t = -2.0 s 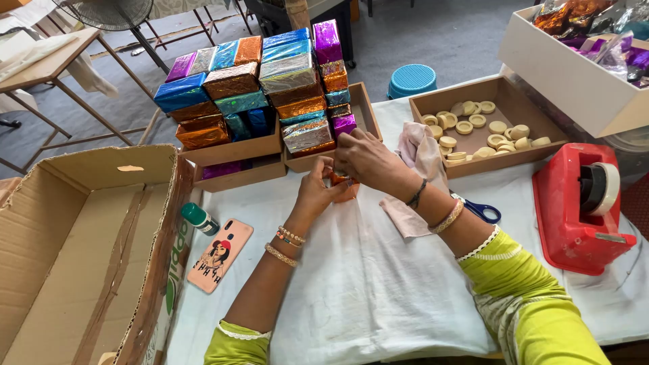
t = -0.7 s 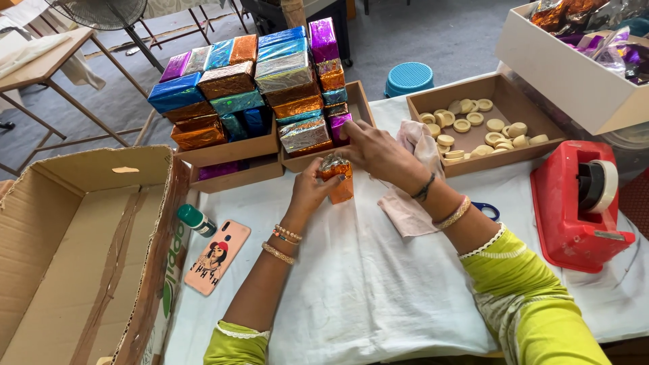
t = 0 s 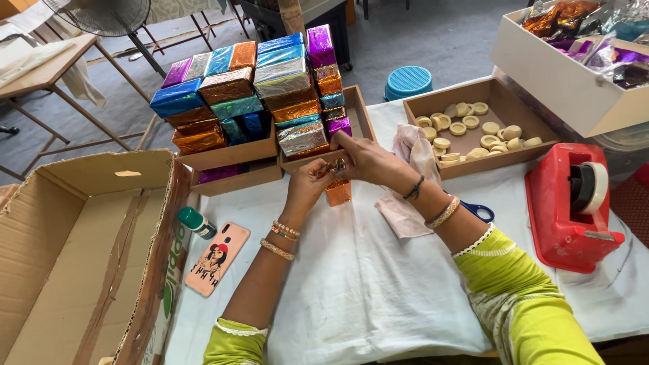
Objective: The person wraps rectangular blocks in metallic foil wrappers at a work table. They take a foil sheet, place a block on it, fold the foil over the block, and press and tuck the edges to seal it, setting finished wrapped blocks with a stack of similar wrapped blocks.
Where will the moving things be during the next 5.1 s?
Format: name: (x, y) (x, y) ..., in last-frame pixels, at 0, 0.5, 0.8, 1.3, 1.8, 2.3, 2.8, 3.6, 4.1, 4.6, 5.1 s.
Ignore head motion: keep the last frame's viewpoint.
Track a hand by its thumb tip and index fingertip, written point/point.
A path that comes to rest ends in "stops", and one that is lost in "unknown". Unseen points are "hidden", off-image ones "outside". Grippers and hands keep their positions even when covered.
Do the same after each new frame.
left hand: (335, 173)/(331, 173) (329, 166)/(331, 160) (327, 165)/(329, 165) (324, 177)/(313, 177) (324, 173)/(319, 169) (327, 182)/(328, 172) (330, 185)/(333, 169) (332, 187)/(335, 167) (329, 179)/(323, 167) (330, 176)/(331, 166) (330, 177)/(333, 163)
right hand: (339, 172)/(340, 147) (330, 175)/(331, 156) (329, 172)/(328, 158) (328, 174)/(323, 161) (327, 174)/(322, 151) (333, 172)/(327, 156) (329, 160)/(323, 152) (332, 164)/(332, 157) (338, 180)/(329, 170) (335, 178)/(324, 167) (365, 159)/(368, 147)

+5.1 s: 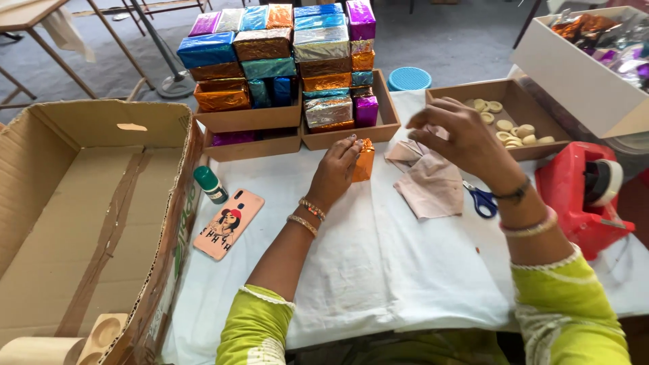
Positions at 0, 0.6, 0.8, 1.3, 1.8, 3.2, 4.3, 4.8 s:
right hand: (409, 136)/(413, 126) (616, 214)/(621, 210) (617, 204)/(622, 208) (602, 206)/(612, 209) (603, 223)/(606, 228) (610, 240)/(616, 237) (414, 157)/(422, 157) (356, 144)/(365, 138)

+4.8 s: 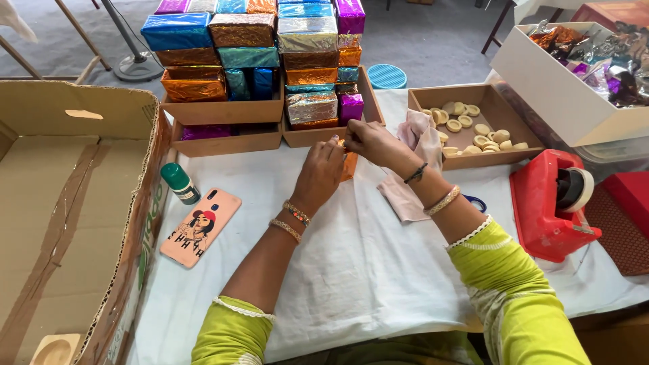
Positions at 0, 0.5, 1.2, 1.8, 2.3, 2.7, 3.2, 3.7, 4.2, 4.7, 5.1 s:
orange foil-wrapped block: (347, 163) (347, 164) (342, 159) (338, 146) (341, 143) (342, 145) (341, 152) (313, 19) outside outside outside
left hand: (342, 160)/(341, 150) (344, 160)/(343, 140) (346, 160)/(332, 142) (320, 149)/(313, 133) (326, 171)/(322, 122) (333, 166)/(327, 136) (332, 172)/(328, 143) (303, 45)/(293, 9) (279, 4)/outside (288, 7)/outside outside
right hand: (345, 142)/(354, 136) (345, 147)/(354, 137) (354, 147)/(352, 139) (369, 126)/(347, 130) (360, 149)/(358, 121) (361, 159)/(352, 124) (364, 164)/(350, 134) (369, 156)/(359, 148) stops

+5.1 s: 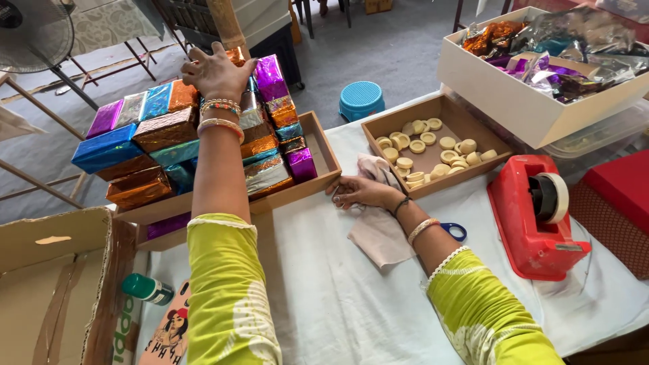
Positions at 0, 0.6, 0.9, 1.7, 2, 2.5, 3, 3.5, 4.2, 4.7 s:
orange foil-wrapped block: (236, 58) (264, 115) (311, 203) (316, 215) (317, 211) (325, 207) (319, 210) stops
left hand: (256, 62)/(217, 50) (263, 123)/(260, 97) (302, 202)/(310, 186) (316, 220)/(309, 206) (315, 215)/(312, 204) (324, 209)/(320, 199) (322, 214)/(309, 195) (323, 213)/(317, 200) (323, 213)/(316, 201) (321, 212)/(312, 203)
right hand: (335, 199)/(328, 194) (323, 187)/(315, 166) (323, 211)/(303, 184) (315, 210)/(305, 188) (344, 197)/(341, 180) (606, 225)/(613, 224) (576, 218)/(583, 217) (579, 225)/(582, 222) (587, 244)/(603, 243) (562, 257)/(571, 258)

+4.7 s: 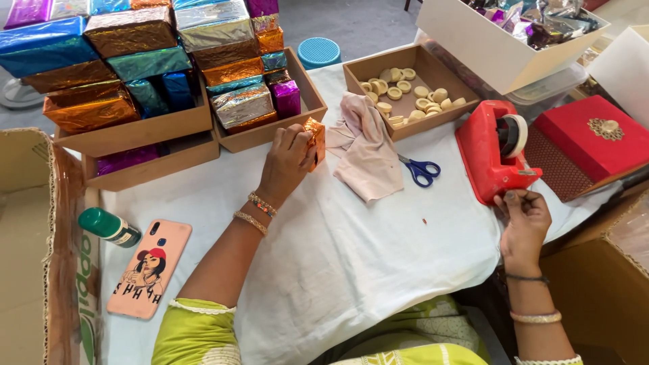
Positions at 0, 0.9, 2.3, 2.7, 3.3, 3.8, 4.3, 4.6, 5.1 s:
orange foil-wrapped block: (314, 142) (313, 147) (295, 59) outside outside outside outside stops
left hand: (315, 147)/(309, 136) (314, 151)/(307, 141) (302, 87)/(291, 46) outside outside outside (228, 23)/(230, 12) (191, 56)/(181, 64) outside
right hand: (512, 193)/(517, 193) (312, 131)/(321, 128) (342, 125)/(334, 122) (336, 152)/(333, 143) (333, 159)/(333, 151) (331, 162)/(331, 155) (328, 160)/(328, 154) (327, 162)/(328, 158) (333, 161)/(333, 158)

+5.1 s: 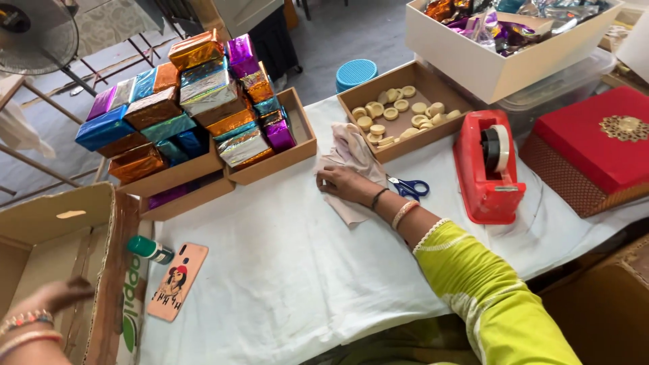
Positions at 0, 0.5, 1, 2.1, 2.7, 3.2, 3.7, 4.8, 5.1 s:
wooden block with two round hollows: hidden hidden outside outside outside outside (73, 318) (310, 202) (308, 210)
plain wooden block: hidden hidden outside outside outside outside (55, 303) (303, 174) (298, 193)
left hand: (69, 268)/(57, 267) (97, 269)/(102, 269) outside outside outside outside (44, 293)/(39, 290) (290, 193)/(292, 186) (281, 192)/(288, 187)
right hand: (320, 189)/(321, 185) (321, 195)/(320, 193) (335, 196)/(333, 190) (331, 186)/(325, 180) (323, 189)/(320, 184) (322, 189)/(320, 184) (308, 197)/(305, 191) (312, 178)/(310, 171) (309, 197)/(308, 181)

